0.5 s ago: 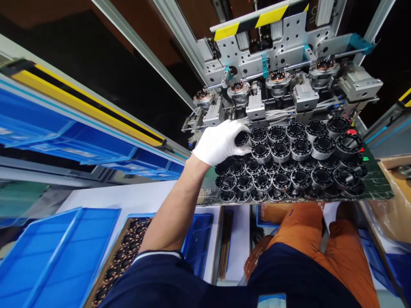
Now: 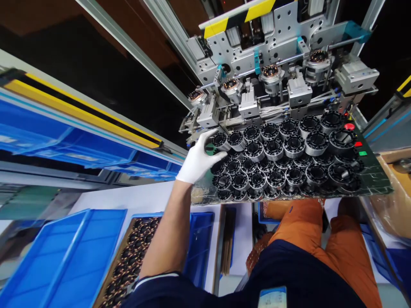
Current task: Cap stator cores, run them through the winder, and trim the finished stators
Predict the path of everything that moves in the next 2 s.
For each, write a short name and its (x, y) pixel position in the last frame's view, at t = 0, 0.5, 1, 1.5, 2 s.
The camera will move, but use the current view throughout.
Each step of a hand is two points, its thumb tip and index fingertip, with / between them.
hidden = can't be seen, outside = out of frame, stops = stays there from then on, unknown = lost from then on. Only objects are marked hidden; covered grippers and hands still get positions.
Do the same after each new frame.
left hand: (229, 151)/(218, 130) (277, 230)/(292, 195) outside outside outside

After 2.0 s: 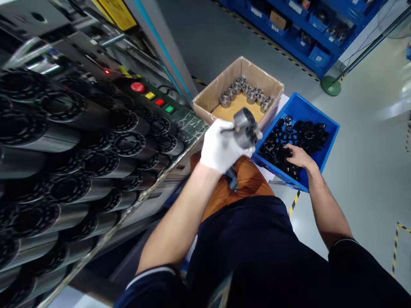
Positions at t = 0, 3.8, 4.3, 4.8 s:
steel stator core: (243, 120) hidden hidden (221, 185)
steel stator core: (247, 136) hidden hidden (224, 206)
right hand: (281, 155)/(282, 150) (224, 213)/(218, 205) (229, 213)/(223, 209) (228, 220)/(226, 218)

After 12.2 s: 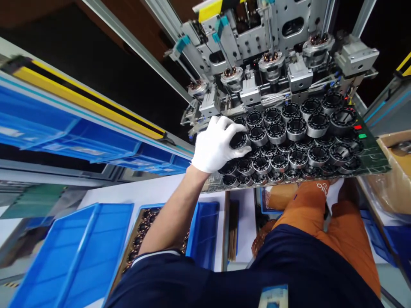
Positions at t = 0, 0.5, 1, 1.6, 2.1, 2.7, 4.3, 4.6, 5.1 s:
steel stator core: (239, 141) (230, 144) hidden hidden hidden hidden hidden hidden hidden
steel stator core: hidden hidden hidden hidden outside outside hidden (382, 252) (387, 238)
steel stator core: hidden hidden hidden hidden outside (406, 299) hidden hidden (389, 268)

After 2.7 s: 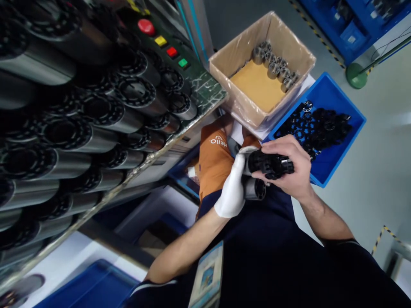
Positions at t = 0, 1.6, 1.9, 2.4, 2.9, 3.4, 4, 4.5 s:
steel stator core: (253, 162) hidden (226, 175) (225, 161) (232, 162) (223, 157) (240, 172) (234, 171)
steel stator core: (255, 189) hidden hidden (231, 185) (233, 187) (247, 178) (242, 194) (235, 193)
bunch of black plastic end caps: (275, 165) (258, 181) (266, 180) (262, 185) (260, 186) (268, 174) (253, 174) (258, 173)
right hand: (251, 174)/(261, 153) (245, 187)/(240, 172) (251, 179)/(251, 178) (238, 201)/(243, 180) (231, 204)/(237, 182) (243, 197)/(244, 162) (232, 181)/(245, 172) (233, 189)/(236, 160)

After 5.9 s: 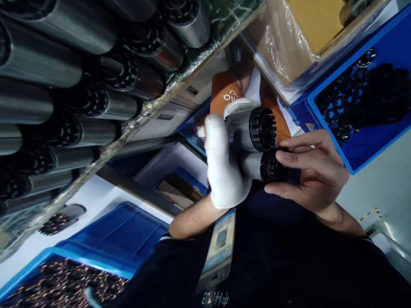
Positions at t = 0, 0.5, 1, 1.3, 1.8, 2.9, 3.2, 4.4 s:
steel stator core: (252, 129) (240, 182) (227, 240) (54, 285) outside hidden hidden hidden
steel stator core: (258, 165) (256, 204) (254, 232) (103, 260) hidden hidden hidden hidden
right hand: (260, 184)/(271, 159) (266, 206)/(265, 166) unknown

